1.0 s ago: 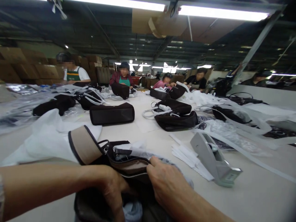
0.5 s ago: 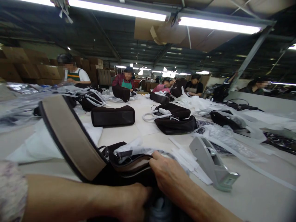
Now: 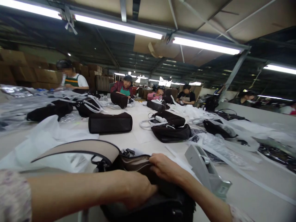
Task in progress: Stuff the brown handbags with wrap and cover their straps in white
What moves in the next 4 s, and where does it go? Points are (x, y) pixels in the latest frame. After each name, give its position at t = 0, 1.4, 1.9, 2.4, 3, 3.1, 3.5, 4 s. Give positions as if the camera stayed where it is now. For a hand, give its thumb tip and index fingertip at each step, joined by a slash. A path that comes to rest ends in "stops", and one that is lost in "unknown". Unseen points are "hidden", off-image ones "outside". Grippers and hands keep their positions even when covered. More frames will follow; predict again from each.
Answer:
dark brown handbag with white-wrapped handles: (146, 194) hidden hidden (151, 160) stops
right hand: (153, 167)/(152, 170) outside unknown

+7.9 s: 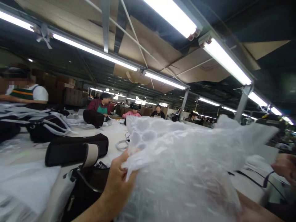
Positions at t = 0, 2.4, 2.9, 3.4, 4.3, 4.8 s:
dark brown handbag with white-wrapped handles: (88, 194) outside (107, 219) (115, 201) (109, 202) (115, 203)
clear bubble wrap sheet: (180, 170) (119, 172) (120, 195) (113, 197) (106, 179) (103, 184)
left hand: (142, 163)/(144, 163) (98, 173)/(86, 190) (95, 184)/(79, 200) outside/(104, 165) (69, 201)/(84, 191) (94, 199)/(92, 205)
right hand: (222, 211)/(190, 173) (133, 217)/(129, 206) unknown

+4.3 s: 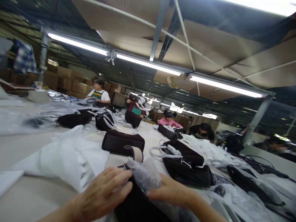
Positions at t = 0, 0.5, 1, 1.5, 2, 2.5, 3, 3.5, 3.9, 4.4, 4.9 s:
dark brown handbag with white-wrapped handles: (141, 204) (144, 208) (148, 211) outside outside outside outside (151, 217) (150, 210) (148, 207) (140, 204)
clear bubble wrap sheet: (150, 182) (146, 185) (153, 194) (161, 202) (146, 189) (151, 191) outside (152, 198) (155, 206) (153, 199) hidden
left hand: (123, 186)/(134, 184) (138, 195)/(137, 201) (131, 197)/(138, 192) (132, 181)/(132, 186) outside/(191, 221) outside outside (133, 208)/(132, 203) (129, 196)/(128, 193) (122, 190)/(129, 165) (125, 161)/(125, 161)
right hand: (152, 197)/(140, 177) (146, 198)/(140, 198) unknown

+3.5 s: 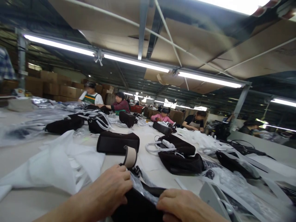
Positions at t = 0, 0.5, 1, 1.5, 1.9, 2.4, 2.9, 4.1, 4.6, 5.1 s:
dark brown handbag with white-wrapped handles: (143, 207) (143, 201) (141, 199) (132, 197) (134, 197) (140, 201) (146, 205) outside (141, 209) (137, 203)
clear bubble wrap sheet: (144, 190) (148, 196) (145, 191) hidden hidden hidden hidden hidden hidden hidden
left hand: (127, 202)/(126, 198) (123, 192)/(122, 189) (116, 188)/(121, 164) (116, 160)/(118, 160) (118, 156)/(126, 141) (122, 174)/(123, 165) (119, 190)/(128, 183) (127, 192)/(120, 193) (109, 168)/(99, 173) (104, 159)/(99, 163)
right hand: (167, 220)/outside (144, 161)/(138, 159) (135, 141)/(137, 140) (145, 187)/(140, 186) (133, 163)/(128, 159) (129, 160)/(126, 162) (135, 185)/(130, 188) (138, 190)/(147, 190) (171, 215)/(191, 219) (197, 221)/outside

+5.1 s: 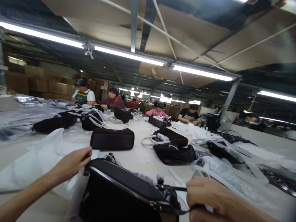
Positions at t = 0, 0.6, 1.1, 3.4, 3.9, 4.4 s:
dark brown handbag with white-wrapped handles: (127, 197) (128, 199) (128, 200) (127, 205) (129, 206) (142, 209)
left hand: (94, 157)/(90, 161) (155, 201)/(160, 199) (156, 213)/(165, 196) (135, 144)/(138, 152) (171, 111)/(164, 115) (154, 129)/(144, 129)
right hand: (184, 209)/(195, 220) (166, 212)/(177, 200) (181, 180)/(169, 179) (173, 145)/(172, 144) (187, 137)/(170, 125) (187, 121)/(177, 125)

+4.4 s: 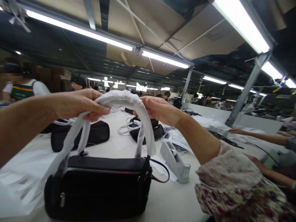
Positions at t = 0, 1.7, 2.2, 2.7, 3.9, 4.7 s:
dark brown handbag with white-wrapped handles: (99, 188) hidden (82, 178) (81, 171) hidden hidden
white wrapping strip: hidden (180, 177) (157, 152) (126, 117) (119, 103) (123, 99)
right hand: (141, 102)/(137, 108) (169, 171)/(172, 170) unknown

